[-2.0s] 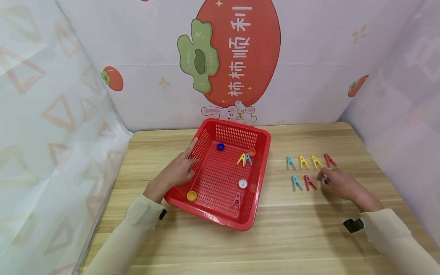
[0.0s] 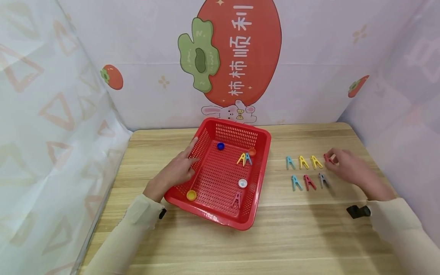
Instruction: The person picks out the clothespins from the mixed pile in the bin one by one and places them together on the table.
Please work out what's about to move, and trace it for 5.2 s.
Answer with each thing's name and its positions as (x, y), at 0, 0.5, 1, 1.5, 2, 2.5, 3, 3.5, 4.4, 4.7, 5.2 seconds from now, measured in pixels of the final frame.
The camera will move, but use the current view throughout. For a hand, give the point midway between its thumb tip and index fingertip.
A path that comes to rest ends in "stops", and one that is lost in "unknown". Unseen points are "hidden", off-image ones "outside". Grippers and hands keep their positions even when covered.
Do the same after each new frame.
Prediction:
right hand: (329, 162) (308, 143) (283, 135) (263, 134) (245, 139) (234, 146) (232, 152) (231, 158) (229, 157) (230, 159) (224, 158)

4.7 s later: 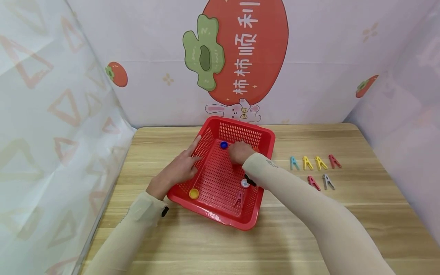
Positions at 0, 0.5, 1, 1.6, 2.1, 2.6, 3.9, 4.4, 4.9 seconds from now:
yellow clothespin: hidden hidden hidden hidden hidden (275, 148) (317, 157) (334, 163) (343, 170)
right hand: (233, 158) (227, 157) (228, 154) (238, 151) (249, 147) (269, 150) (313, 161) (332, 167) (342, 174)

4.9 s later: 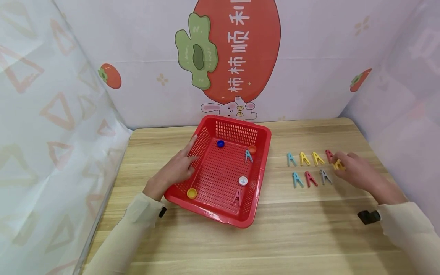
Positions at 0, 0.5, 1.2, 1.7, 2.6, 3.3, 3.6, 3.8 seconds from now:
yellow clothespin: (339, 164) (340, 171) (340, 175) stops
right hand: (338, 168) (341, 175) (340, 179) (340, 181) (329, 164) (306, 147) (293, 142) (287, 140)

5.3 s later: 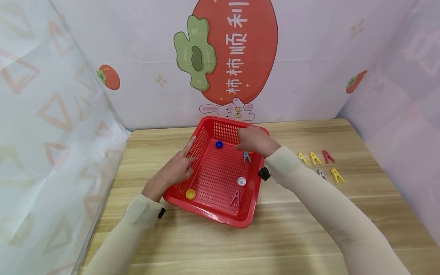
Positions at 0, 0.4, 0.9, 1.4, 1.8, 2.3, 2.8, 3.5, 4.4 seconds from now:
right hand: (237, 146) (236, 151) (234, 153) (237, 154) (236, 156) (234, 157) (235, 159) (231, 158) (241, 149)

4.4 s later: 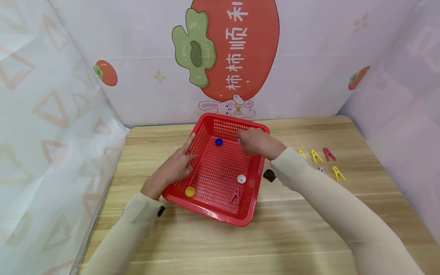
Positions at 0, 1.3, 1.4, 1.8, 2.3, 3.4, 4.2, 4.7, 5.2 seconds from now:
light blue clothespin: hidden (284, 149) (287, 150) (298, 160) (302, 173) (303, 191) (301, 196) stops
right hand: (241, 147) (287, 155) (291, 157) (300, 167) (305, 179) (304, 197) (303, 204) stops

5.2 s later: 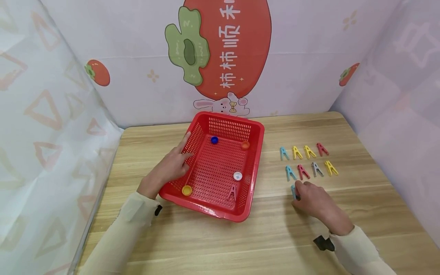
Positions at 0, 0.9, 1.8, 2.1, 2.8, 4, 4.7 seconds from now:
right hand: (297, 200) (284, 173) (244, 161) (233, 166) (214, 180) (224, 196) (228, 202)

